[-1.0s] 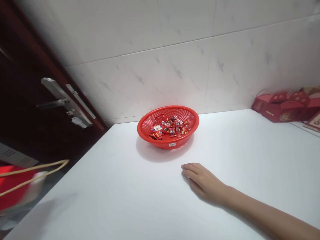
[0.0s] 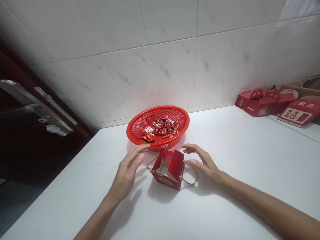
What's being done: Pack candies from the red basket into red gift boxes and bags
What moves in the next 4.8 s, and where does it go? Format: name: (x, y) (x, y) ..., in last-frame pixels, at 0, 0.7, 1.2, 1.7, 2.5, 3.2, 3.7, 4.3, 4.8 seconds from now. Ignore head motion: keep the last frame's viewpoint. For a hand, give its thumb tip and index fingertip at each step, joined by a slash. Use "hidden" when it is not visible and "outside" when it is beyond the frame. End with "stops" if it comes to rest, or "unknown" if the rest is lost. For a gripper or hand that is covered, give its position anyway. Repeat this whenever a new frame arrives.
left hand: (145, 152)/(151, 149) (157, 162)/(152, 170) (155, 189)/(149, 174) (155, 193)/(150, 173) (151, 155)/(154, 151) (152, 121)/(157, 121) unknown
right hand: (190, 160)/(182, 148) (175, 171)/(173, 178) (178, 169)/(164, 158) (178, 181)/(167, 161) (187, 117)/(188, 120) (184, 129)/(180, 130) stops

